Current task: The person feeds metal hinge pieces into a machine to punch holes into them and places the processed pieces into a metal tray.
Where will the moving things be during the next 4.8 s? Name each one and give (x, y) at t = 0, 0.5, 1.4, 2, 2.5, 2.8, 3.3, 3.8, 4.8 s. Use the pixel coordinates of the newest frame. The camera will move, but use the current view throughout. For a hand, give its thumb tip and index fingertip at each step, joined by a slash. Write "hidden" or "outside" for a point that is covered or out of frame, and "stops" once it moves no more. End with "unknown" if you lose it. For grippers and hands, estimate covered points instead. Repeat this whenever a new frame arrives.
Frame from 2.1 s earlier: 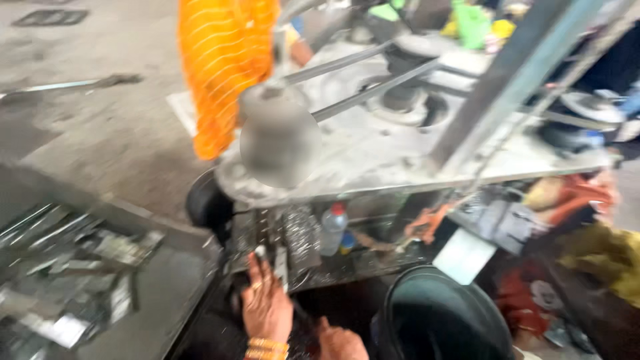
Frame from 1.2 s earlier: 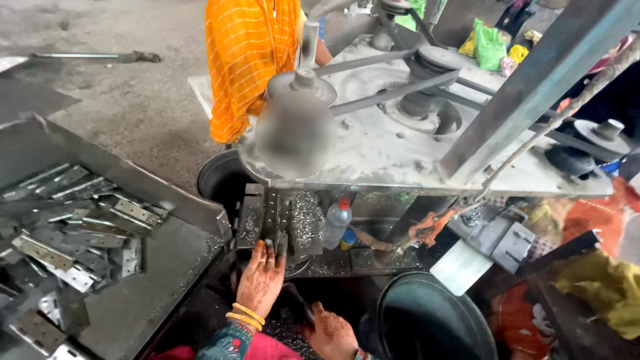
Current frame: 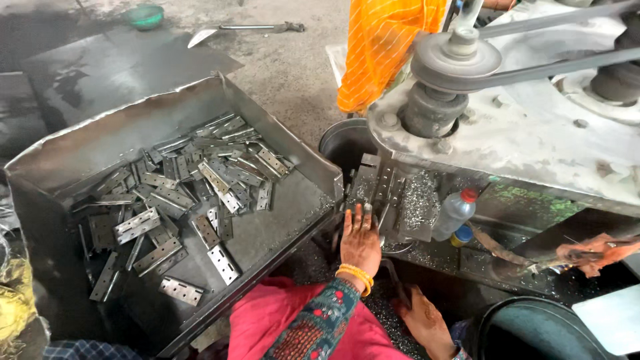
steel hinge piece: (378, 213) (375, 192) (377, 190) (379, 186) (385, 176) (380, 207) (383, 201) (379, 197) (377, 185)
left hand: (383, 235)/(375, 214) (379, 214)/(371, 197) (379, 210)/(374, 194) (379, 206)/(375, 193) (385, 195)/(379, 182) (382, 230)/(375, 210) (391, 215)/(386, 213) (379, 215)/(376, 210) (376, 205)/(372, 198)
right hand: (398, 301)/(408, 288) (400, 305)/(409, 301) (396, 302)/(409, 298) (395, 313)/(405, 312) (391, 309)/(405, 305) (412, 272)/(424, 259) (413, 268)/(423, 256) (396, 309)/(410, 303) (395, 304)/(407, 302)

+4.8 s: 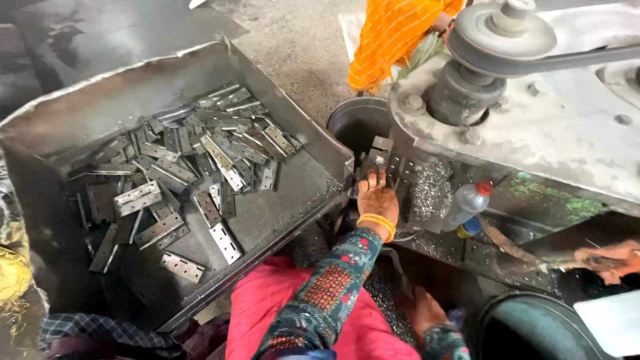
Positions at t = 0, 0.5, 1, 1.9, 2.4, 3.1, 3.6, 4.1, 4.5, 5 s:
bent metal machine lever: (402, 274) (407, 276) (423, 260) (412, 259) (411, 264) (410, 271) stops
steel hinge piece: (397, 174) (402, 175) (411, 165) (411, 165) (411, 165) (411, 165) (411, 165) hidden hidden hidden
steel hinge piece: (269, 174) (269, 174) (269, 174) (269, 174) (286, 190) (385, 208) (401, 199) (398, 187) (400, 179) (403, 182)
left hand: (391, 194)/(387, 186) (393, 189)/(387, 172) (384, 216)/(379, 211) (337, 221)/(333, 218) (293, 189)/(291, 181) (359, 213)/(363, 200) (399, 220)/(394, 200) (395, 204)/(391, 191) (395, 197)/(393, 187) (398, 202)/(398, 190)
right hand: (400, 294)/(413, 293) (406, 294)/(417, 292) (421, 281)/(432, 274) (416, 266)/(423, 257) unknown

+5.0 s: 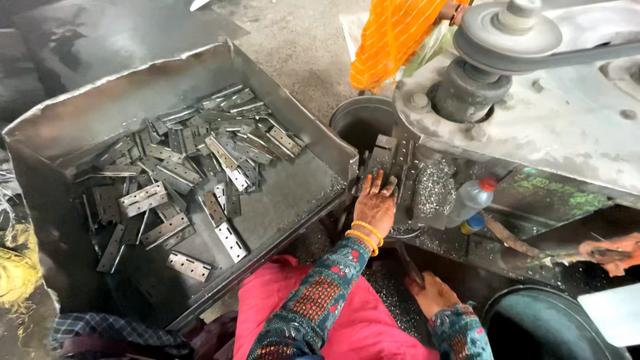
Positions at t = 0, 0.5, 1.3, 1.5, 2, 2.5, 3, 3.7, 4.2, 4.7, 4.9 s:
bent metal machine lever: (411, 268) (404, 275) (409, 269) (405, 274) (406, 272) (409, 256) (409, 256) (403, 274) (407, 266) (405, 280) (407, 269)
steel hinge piece: (398, 184) (394, 182) (399, 176) (400, 172) (399, 167) (401, 193) (394, 196) (395, 177) (396, 175) (401, 168) (401, 166)
left hand: (395, 201)/(395, 190) (393, 200)/(393, 185) (394, 189)/(395, 175) (394, 188)/(393, 173) (395, 181)/(394, 166) (407, 211)/(404, 197) (390, 214)/(385, 205) (392, 193)/(388, 182) (392, 190)/(384, 177) stops
right hand: (409, 286)/(418, 284) (404, 291)/(411, 287) (407, 286)/(419, 285) (402, 293)/(415, 293) (404, 289)/(416, 287) (407, 262)/(421, 254) (406, 268)/(423, 255) (402, 287)/(412, 283) (404, 284)/(418, 282) (401, 296)/(414, 298) (405, 291)/(417, 292)

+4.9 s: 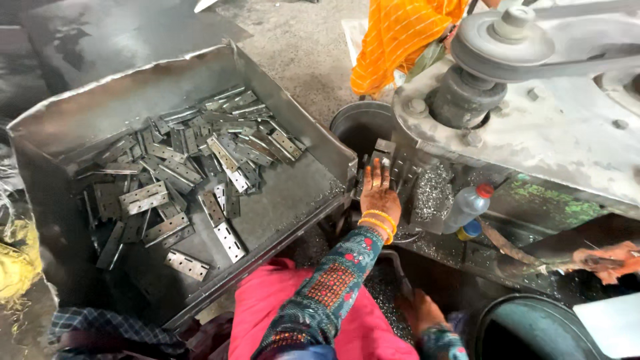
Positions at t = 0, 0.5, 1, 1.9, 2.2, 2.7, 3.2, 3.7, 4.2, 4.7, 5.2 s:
bent metal machine lever: (403, 277) (403, 269) (412, 263) (423, 257) (412, 265) (415, 277) (408, 277) (401, 284) stops
steel hinge piece: (286, 145) (286, 145) (286, 145) (297, 179) (285, 192) (287, 196) (405, 214) (399, 197) (395, 183) (401, 179) (405, 173)
left hand: (394, 195)/(386, 183) (392, 189)/(385, 177) (380, 191)/(378, 181) (293, 184)/(294, 176) (275, 204)/(276, 193) (288, 206)/(278, 196) (399, 237)/(403, 214) (393, 213)/(388, 196) (392, 202)/(386, 186) (393, 196)/(387, 179) (398, 186)/(395, 168)
right hand: (401, 299)/(413, 300) (401, 288)/(413, 289) (421, 271)/(438, 261) (437, 248)/(441, 245) (423, 271)/(428, 264) (422, 291)/(426, 287) (414, 291)/(425, 277) (400, 303)/(410, 298) stops

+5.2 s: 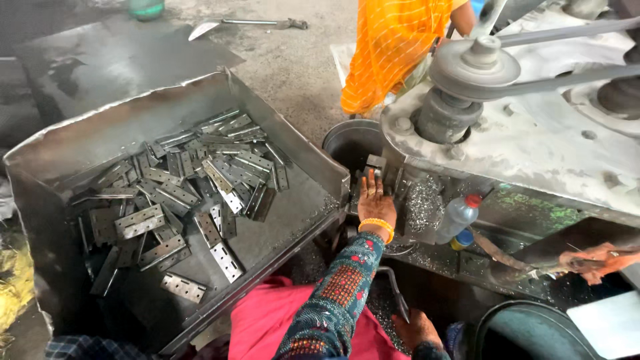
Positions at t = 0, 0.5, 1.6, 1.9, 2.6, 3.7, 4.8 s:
bent metal machine lever: (398, 295) (404, 286) (400, 289) (399, 298) (396, 287) (413, 289) (399, 302)
steel hinge piece: (394, 185) (400, 236) (387, 208) (390, 204) (390, 192) (393, 185) (393, 185)
steel hinge piece: (260, 202) (260, 202) (260, 202) (260, 202) (260, 202) (252, 200) (388, 209)
left hand: (388, 198)/(384, 181) (392, 242)/(391, 231) (385, 219)/(378, 210) (385, 220)/(377, 214) (381, 206)/(378, 194) (260, 206)/(254, 201) (385, 225)/(380, 218)
right hand: (393, 316)/(407, 314) (416, 276)/(425, 270) (395, 305)/(410, 301) (394, 315)/(408, 317) (397, 307)/(411, 306) (423, 272)/(436, 267) (396, 319)/(412, 314)

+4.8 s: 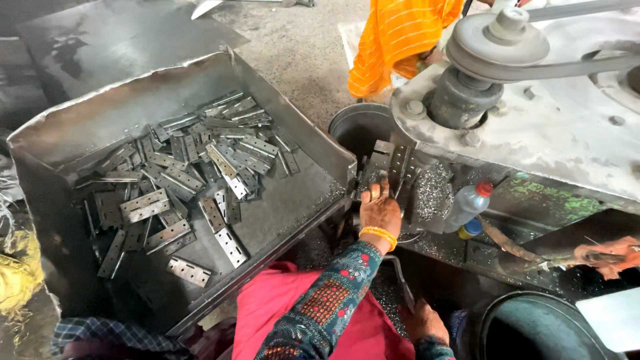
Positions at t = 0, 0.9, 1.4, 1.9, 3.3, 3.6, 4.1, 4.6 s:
bent metal machine lever: (404, 285) (404, 277) (403, 276) (403, 272) (407, 272) (409, 278) (427, 257) (425, 250)
steel hinge piece: (397, 193) (398, 183) (395, 183) (396, 192) (403, 174) (410, 163) (415, 215) (408, 200)
left hand: (393, 209)/(388, 202) (393, 201)/(388, 198) (387, 201)/(384, 189) (389, 204)/(388, 191) (393, 191)/(390, 182) (399, 182)/(396, 174) (401, 226)/(409, 208) (403, 218)/(396, 194)
right hand: (401, 301)/(416, 296) (401, 294)/(413, 294) (401, 296)/(415, 288) (400, 287)/(413, 283) (403, 292)/(418, 296) (404, 298)/(420, 296) (438, 261)/(454, 251) (428, 257)/(441, 247)

